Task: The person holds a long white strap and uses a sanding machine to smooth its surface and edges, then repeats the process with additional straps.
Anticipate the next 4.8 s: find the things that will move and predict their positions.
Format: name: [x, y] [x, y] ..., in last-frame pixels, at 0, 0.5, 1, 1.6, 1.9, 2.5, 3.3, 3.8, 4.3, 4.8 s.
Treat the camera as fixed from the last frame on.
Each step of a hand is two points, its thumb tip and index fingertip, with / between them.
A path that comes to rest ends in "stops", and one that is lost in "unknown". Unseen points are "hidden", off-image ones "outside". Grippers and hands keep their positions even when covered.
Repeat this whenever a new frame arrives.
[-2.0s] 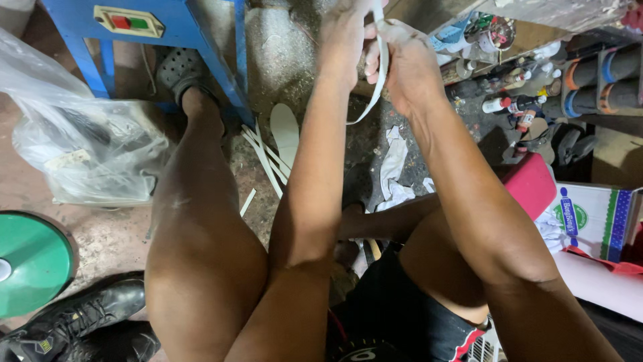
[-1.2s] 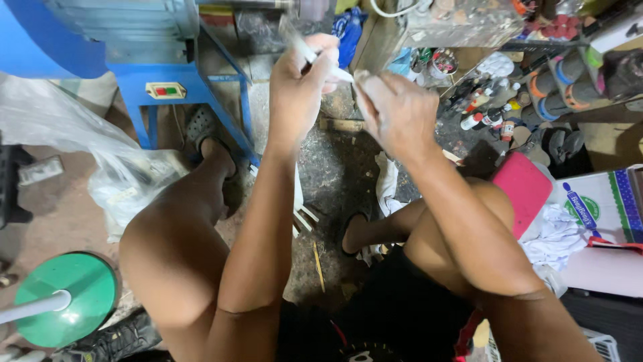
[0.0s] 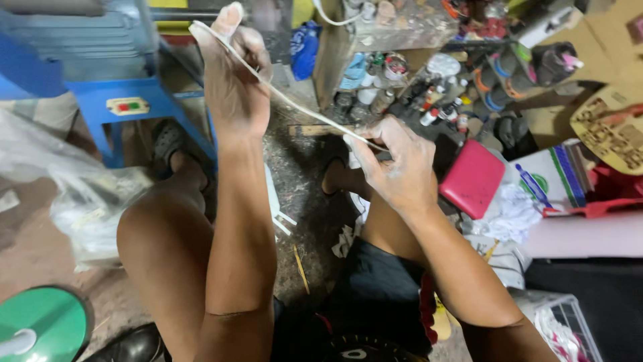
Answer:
long white strap: [286, 101] [307, 90] [319, 141] [326, 111] [306, 105] [291, 86] [278, 65] [286, 68] [283, 61] [283, 60]
left hand: [215, 31]/[243, 14] [334, 111]/[336, 103] [310, 115]/[322, 129] [324, 86]/[323, 90] [283, 85]/[287, 96] [259, 73]/[273, 75] [275, 63]/[275, 74] [266, 61]/[270, 59] [270, 53]/[278, 52] [269, 48]/[274, 49]
right hand: [351, 138]/[365, 139] [363, 132]/[376, 132] [373, 140]/[383, 139] [333, 125]/[326, 127] [307, 109]/[302, 119] [285, 81]/[278, 78] [289, 61]/[282, 61] [281, 53]/[280, 56] [281, 52]/[277, 48] [281, 46]/[279, 43]

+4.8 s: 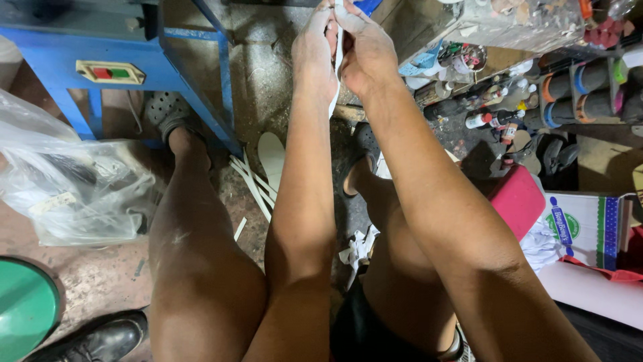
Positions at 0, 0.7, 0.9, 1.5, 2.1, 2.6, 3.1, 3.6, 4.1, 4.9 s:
long white strap: [341, 30] [343, 35] [341, 37] [342, 47] [347, 36] [347, 46] [347, 49] [344, 56] stops
left hand: [325, 8]/[332, 11] [325, 6]/[331, 24] [325, 5]/[331, 23] [313, 3]/[337, 18] [317, 8]/[328, 20] [318, 8]/[325, 26] [316, 9]/[327, 27] [314, 11]/[325, 29] [314, 32]/[319, 38] [335, 17]/[315, 3]
right hand: [342, 9]/[340, 2] [344, 21]/[339, 14] [341, 24]/[336, 18] [341, 40]/[336, 35] [352, 11]/[347, 15] [343, 26]/[344, 26] [344, 38]/[338, 35] [344, 56]/[339, 51] [352, 57]/[348, 51] [351, 61]/[347, 56]

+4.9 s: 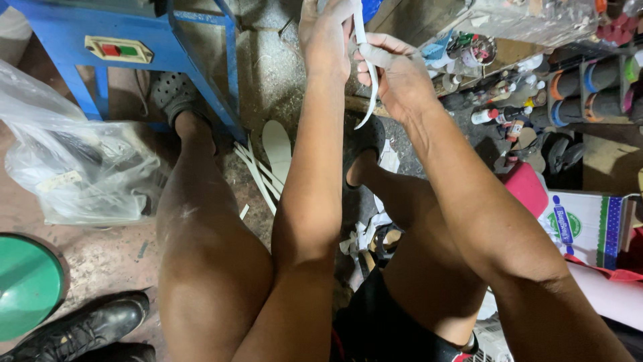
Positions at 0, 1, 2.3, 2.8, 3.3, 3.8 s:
long white strap: [362, 40] [355, 46] [346, 16] outside outside outside
left hand: outside [338, 2]/outside [337, 7]/[341, 15] [339, 3]/[353, 2] outside/[347, 6] outside/[351, 7]
right hand: [365, 45]/[361, 39] [367, 67]/[363, 60] [375, 52]/[365, 55] [362, 14]/[354, 9] outside [363, 10]/[357, 12]

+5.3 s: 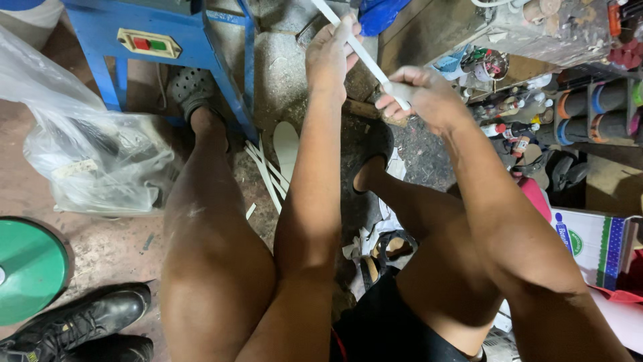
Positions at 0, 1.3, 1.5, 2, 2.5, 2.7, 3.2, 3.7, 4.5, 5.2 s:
long white strap: [354, 42] [370, 42] [379, 29] [432, 30] [416, 29] [404, 35] [402, 52] [387, 32] [396, 8] outside
left hand: [345, 17]/[353, 19] [387, 49]/[389, 53] [396, 57]/[392, 63] [387, 68]/[388, 59] [371, 36]/[372, 39] [367, 33]/[368, 39] [369, 25]/[367, 34] [355, 14]/[359, 20] outside/[361, 5] outside
right hand: [388, 85]/[382, 87] [407, 73]/[408, 71] [404, 79]/[401, 78] [406, 55]/[402, 55] [408, 34]/[402, 35] [397, 38]/[391, 41] [391, 55]/[387, 55] [381, 27]/[378, 33] [401, 7]/[394, 7] [400, 3]/[395, 3]

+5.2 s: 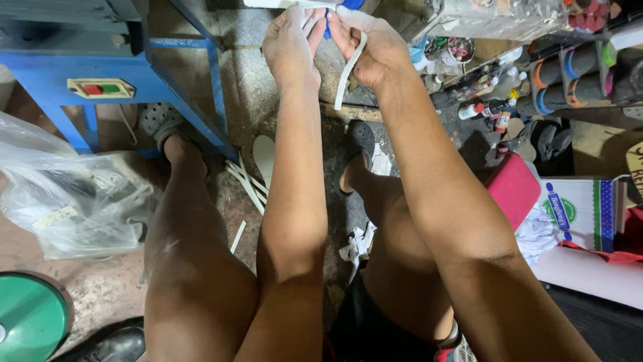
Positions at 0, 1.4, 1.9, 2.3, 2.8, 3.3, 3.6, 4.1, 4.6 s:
long white strap: [340, 8] [330, 15] [328, 8] [327, 8] [325, 11] [324, 7] [326, 9] [326, 11] [331, 10]
left hand: [292, 8]/[303, 11] [299, 17]/[301, 25] [294, 13]/[297, 19] [297, 11]/[300, 16] [302, 14]/[303, 20] [298, 6]/[299, 14] [305, 12]/[306, 20] [301, 10]/[305, 18] [307, 10]/[312, 18]
right hand: [344, 12]/[340, 12] [335, 19]/[329, 23] [335, 15]/[332, 12] [339, 15]/[336, 13] [335, 16]/[329, 20] [334, 13]/[329, 15] [339, 14]/[334, 18] [335, 13]/[327, 16] [340, 13]/[333, 15]

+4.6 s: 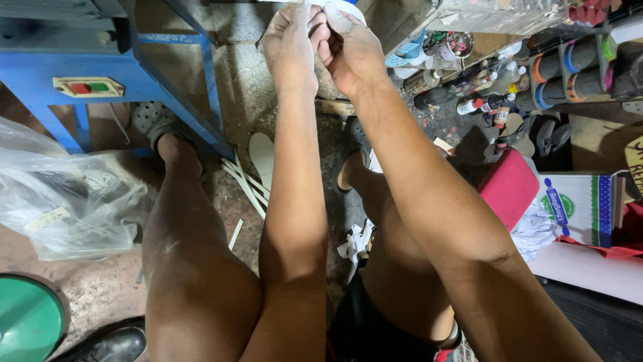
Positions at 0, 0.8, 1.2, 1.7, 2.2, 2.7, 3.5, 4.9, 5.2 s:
long white strap: [327, 3] [324, 5] [326, 3] [323, 4] [332, 6] [334, 7] [341, 9] [353, 12] [355, 13]

